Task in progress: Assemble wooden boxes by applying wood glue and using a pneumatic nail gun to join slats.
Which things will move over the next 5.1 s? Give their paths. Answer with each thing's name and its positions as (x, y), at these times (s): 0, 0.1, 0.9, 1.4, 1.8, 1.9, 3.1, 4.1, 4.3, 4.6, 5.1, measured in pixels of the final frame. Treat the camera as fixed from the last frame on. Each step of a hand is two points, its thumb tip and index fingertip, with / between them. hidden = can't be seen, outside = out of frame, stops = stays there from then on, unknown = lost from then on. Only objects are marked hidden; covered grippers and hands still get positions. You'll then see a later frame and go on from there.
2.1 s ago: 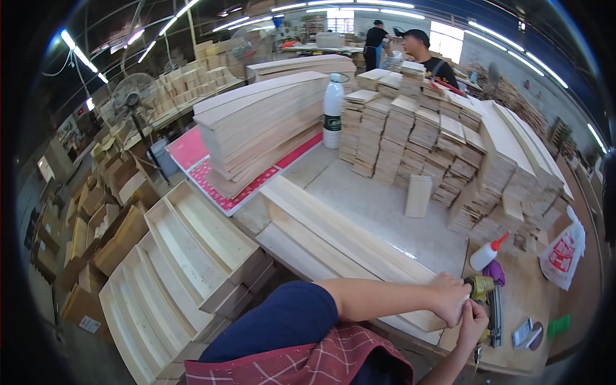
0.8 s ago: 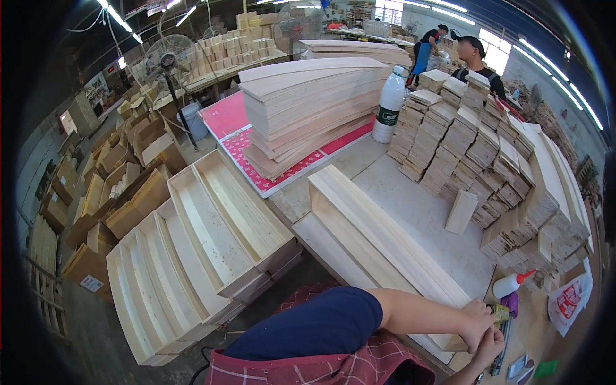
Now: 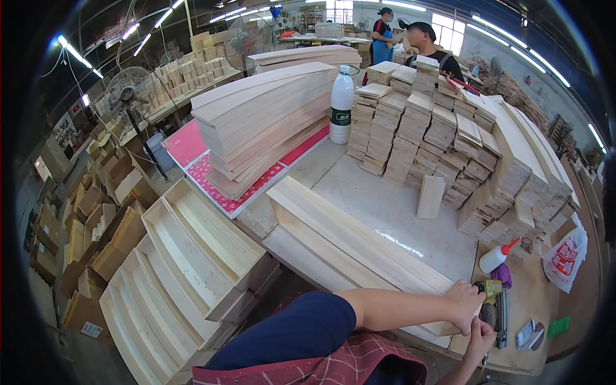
long wooden box frame: (361, 255) (356, 256) (359, 254) (353, 254) (364, 264) (369, 267) (393, 276) (382, 271) stops
yellow-green pneumatic nail gun: (493, 303) (493, 303) (493, 303) (493, 303) (493, 303) (493, 303) (491, 304) (522, 303) (521, 302) (520, 300) (521, 311)
right hand: (477, 318)/(472, 320) (473, 323)/(470, 324) (468, 329)/(474, 326) (465, 332)/(469, 331) (462, 333)/(466, 334) (460, 335)/(466, 335) (482, 318)/(502, 306) (517, 328)/(520, 323) (515, 325)/(519, 322) (515, 325)/(520, 322) (514, 337)/(518, 332)

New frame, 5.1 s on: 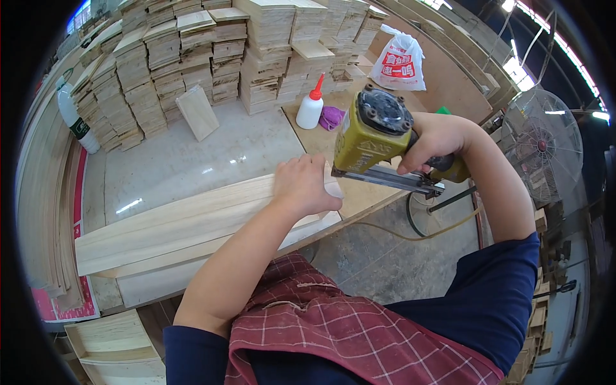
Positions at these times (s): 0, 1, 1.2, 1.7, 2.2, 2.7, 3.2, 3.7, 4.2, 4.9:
long wooden box frame: (204, 226) (203, 227) (208, 224) (206, 199) (221, 192) (210, 206) (194, 206) (188, 211) (245, 221) (237, 218)
yellow-green pneumatic nail gun: (385, 142) (402, 160) (418, 162) (428, 223) (389, 231) (354, 231) (280, 229) (264, 234) (284, 226) (187, 194)
left hand: (332, 203)/(319, 168) (320, 210)/(310, 161) (270, 228)/(270, 173) (280, 188)/(273, 156) (309, 173)/(298, 146) (213, 216)/(210, 168) (121, 252)/(110, 208) (130, 247)/(120, 202) (212, 246)/(190, 204) (227, 249)/(199, 203)
right hand: (403, 173)/(402, 163) (411, 193)/(409, 177) (430, 198)/(425, 178) (444, 244)/(426, 199) (420, 248)/(397, 205) (397, 235)/(373, 207) (344, 227)/(314, 201) (333, 236)/(302, 204) (336, 220)/(283, 174) (251, 216)/(227, 171)

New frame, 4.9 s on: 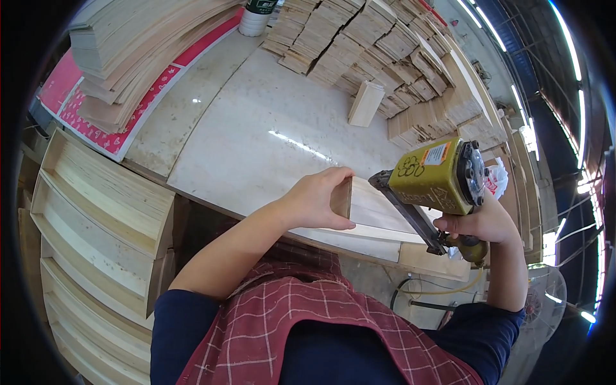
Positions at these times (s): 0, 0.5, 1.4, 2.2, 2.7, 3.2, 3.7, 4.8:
long wooden box frame: (380, 212) (384, 211) (379, 214) (374, 218) (381, 213) (323, 178) (306, 187) (307, 184)
yellow-green pneumatic nail gun: (435, 188) (434, 164) (456, 183) (449, 226) (493, 232) (488, 229) (448, 217) (452, 224)
left hand: (349, 225)/(353, 175) (350, 224)/(353, 174) (347, 226)/(351, 173) (340, 229)/(356, 194) (331, 223)/(342, 177) (219, 122)/(222, 112) (191, 116)/(196, 122) (198, 190)/(180, 153)
right hand: (438, 227)/(435, 189) (429, 216)/(426, 191) (422, 220)/(421, 206) (422, 260)/(412, 223) (449, 257)/(448, 217) (470, 235)/(473, 232) (428, 229)/(435, 229) (416, 172)/(427, 169)

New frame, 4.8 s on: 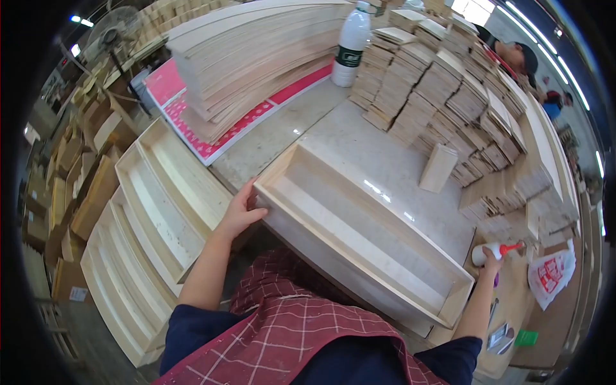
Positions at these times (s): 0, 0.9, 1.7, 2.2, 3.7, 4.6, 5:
long wooden box frame: (364, 236) (382, 240) (383, 209) (391, 207) (356, 222) (352, 218) (353, 215)
white glue bottle with red nozzle: (487, 254) (528, 304) (490, 327) (477, 317) (494, 242) (325, 127) (308, 129)
left hand: (264, 210)/(260, 176) (301, 235)/(297, 210) (356, 142)/(340, 143) (390, 235)/(394, 213) (260, 200)/(250, 178) (262, 198)/(261, 175) (263, 197)/(261, 175)
right hand: (484, 249)/(497, 247) (494, 307)/(515, 296) (464, 314)/(479, 317) (453, 309)/(471, 312) (518, 277)/(514, 244) (332, 141)/(366, 120) (320, 151)/(348, 117)

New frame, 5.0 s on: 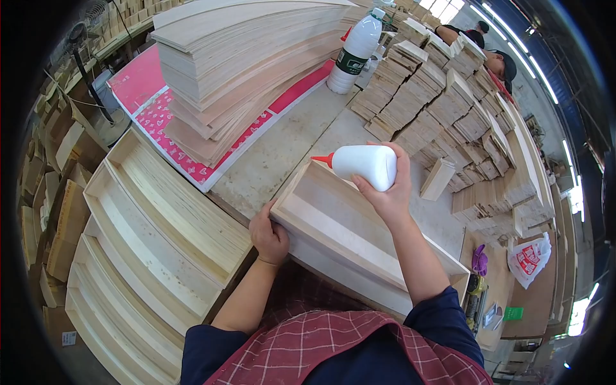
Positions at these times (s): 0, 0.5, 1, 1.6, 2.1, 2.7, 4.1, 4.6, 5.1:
long wooden box frame: (371, 234) (369, 233) (369, 232) (366, 233) (365, 233) (367, 233) (376, 235) (377, 247) (372, 249)
white glue bottle with red nozzle: (363, 166) (367, 164) (365, 171) (351, 201) (338, 216) (346, 230) (442, 304) (461, 321) (474, 330)
left hand: (274, 223)/(272, 201) (275, 223)/(273, 200) (274, 223)/(274, 200) (276, 222)/(274, 200) (277, 222)/(275, 199) (276, 221)/(275, 198) (263, 216)/(258, 195) (254, 210)/(246, 190) (243, 202)/(236, 185)
right hand: (353, 179)/(384, 145) (358, 172)/(389, 143) (356, 181)/(387, 151) (342, 219)/(376, 174) (332, 239)/(362, 186) (339, 253)/(366, 201) (429, 319)/(463, 287) (449, 334)/(481, 308) (464, 340)/(493, 321)

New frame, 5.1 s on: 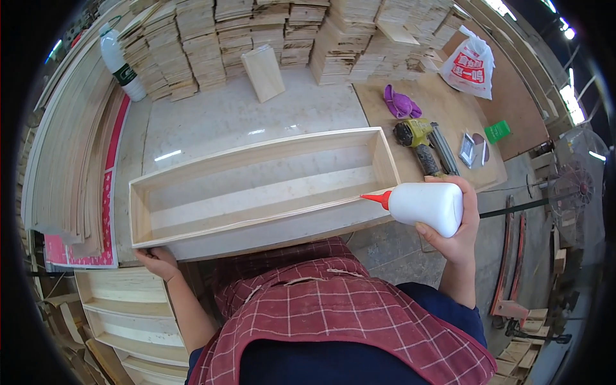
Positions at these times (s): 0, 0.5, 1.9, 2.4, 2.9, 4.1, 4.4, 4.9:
long wooden box frame: (265, 186) (266, 189) (230, 182) (220, 187) (219, 185) (256, 183) (265, 187) (266, 190)
white glue bottle with red nozzle: (424, 206) (451, 200) (166, 125) (134, 148) (146, 144) (316, 115) (362, 116) (416, 122)
left hand: (150, 246)/(136, 240) (148, 247)/(134, 242) (162, 247)/(149, 239) (162, 248)/(148, 236) (161, 248)/(147, 236) (156, 248)/(145, 240) (153, 248)/(141, 242) (148, 249)/(135, 244)
right hand: (415, 227)/(447, 177) (441, 216)/(471, 177) (163, 140)/(173, 89) (133, 165)/(136, 119) (146, 161)/(144, 112) (309, 132)/(330, 83) (353, 132)/(377, 89) (409, 132)/(434, 104)

